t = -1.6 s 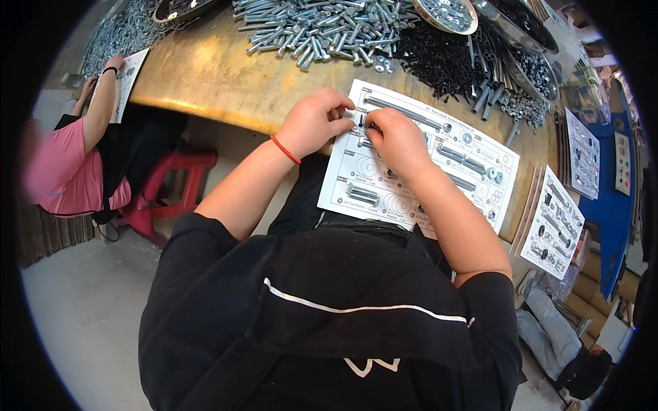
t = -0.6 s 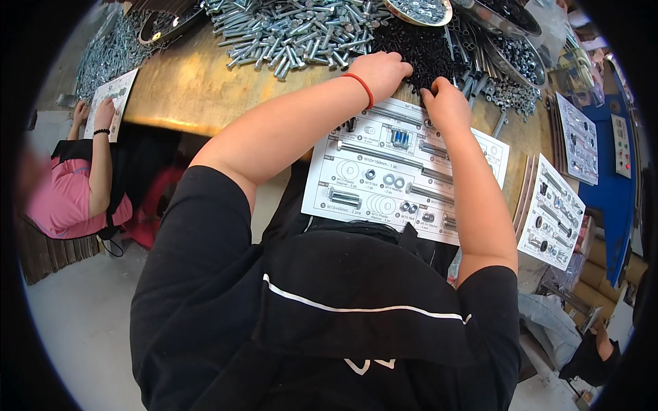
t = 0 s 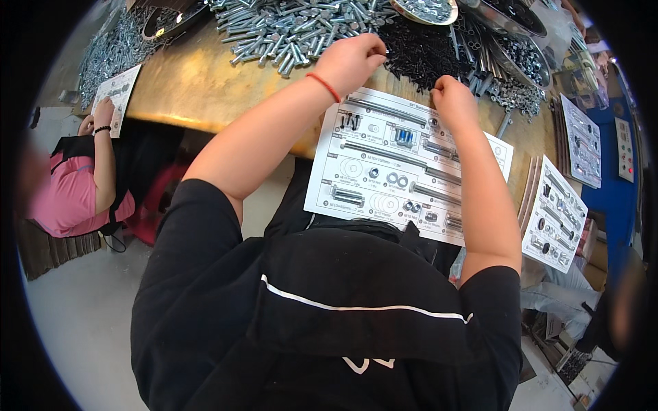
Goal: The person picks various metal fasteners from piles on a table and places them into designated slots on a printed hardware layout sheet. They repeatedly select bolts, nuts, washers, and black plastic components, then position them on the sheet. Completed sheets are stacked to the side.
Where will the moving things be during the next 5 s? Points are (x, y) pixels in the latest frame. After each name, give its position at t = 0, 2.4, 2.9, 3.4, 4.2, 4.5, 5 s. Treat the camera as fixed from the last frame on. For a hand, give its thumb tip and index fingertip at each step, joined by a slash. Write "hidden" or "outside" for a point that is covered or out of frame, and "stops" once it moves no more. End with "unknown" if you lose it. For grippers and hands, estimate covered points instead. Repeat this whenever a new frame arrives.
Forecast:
small black screw: (387, 55) (360, 123) stops
small silver washers: hidden (412, 3) (414, 6) outside (316, 132) (359, 131) (378, 212)
right hand: (435, 91)/(438, 88) (427, 13)/(419, 6) (427, 16)/(420, 6) (426, 7)/(425, 0) (344, 142)/(342, 132) (382, 141)/(385, 131) (406, 206)/(403, 194)

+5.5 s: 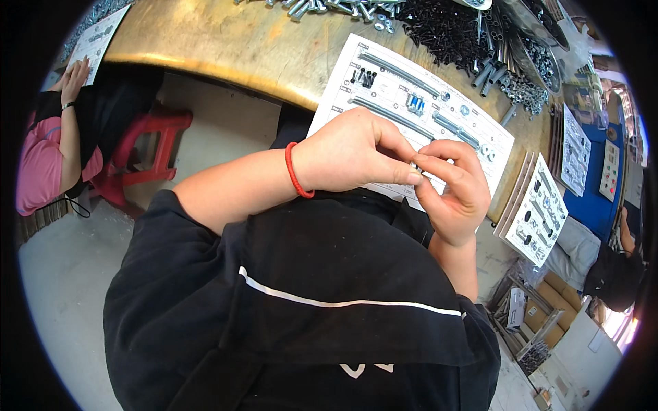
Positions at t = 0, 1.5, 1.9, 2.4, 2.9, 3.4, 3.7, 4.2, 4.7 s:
small silver washers: (416, 167) (410, 148) (390, 91) stops
small silver washer: hidden (408, 148) (358, 106) (390, 31) outside hidden hidden hidden hidden
left hand: (410, 182)/(414, 168) (400, 160)/(408, 153) (351, 109)/(358, 109) (383, 35)/(384, 32) outside (303, 14)/(296, 7) (293, 22)/(287, 18) (281, 28)/(277, 19) (273, 30)/(271, 20)
right hand: (416, 175)/(419, 160) (408, 160)/(415, 144) (394, 100)/(395, 94) (402, 114)/(408, 97) (538, 347)/(540, 326) (564, 298)/(556, 265) (563, 320)/(554, 284) (547, 397)/(543, 366) outside

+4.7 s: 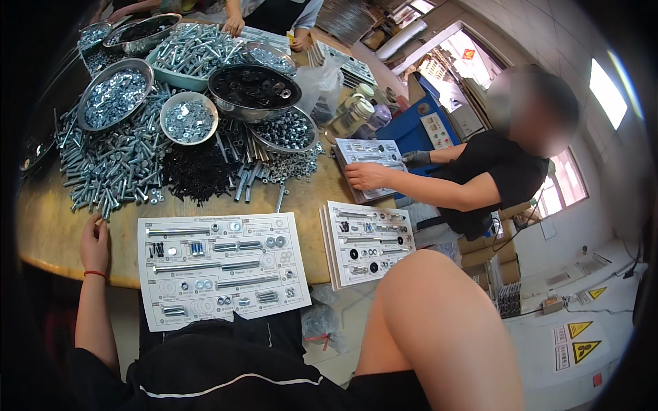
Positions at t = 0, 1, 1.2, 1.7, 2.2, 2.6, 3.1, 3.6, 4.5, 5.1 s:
right hand: outside (335, 346)/(291, 330) (333, 344)/(290, 327) (333, 341)/(292, 323) (333, 340)/(292, 321) (336, 341)/(295, 322) (342, 349)/(302, 333) (340, 362)/(298, 345) (233, 303)/(192, 272) (198, 84)/(203, 69)

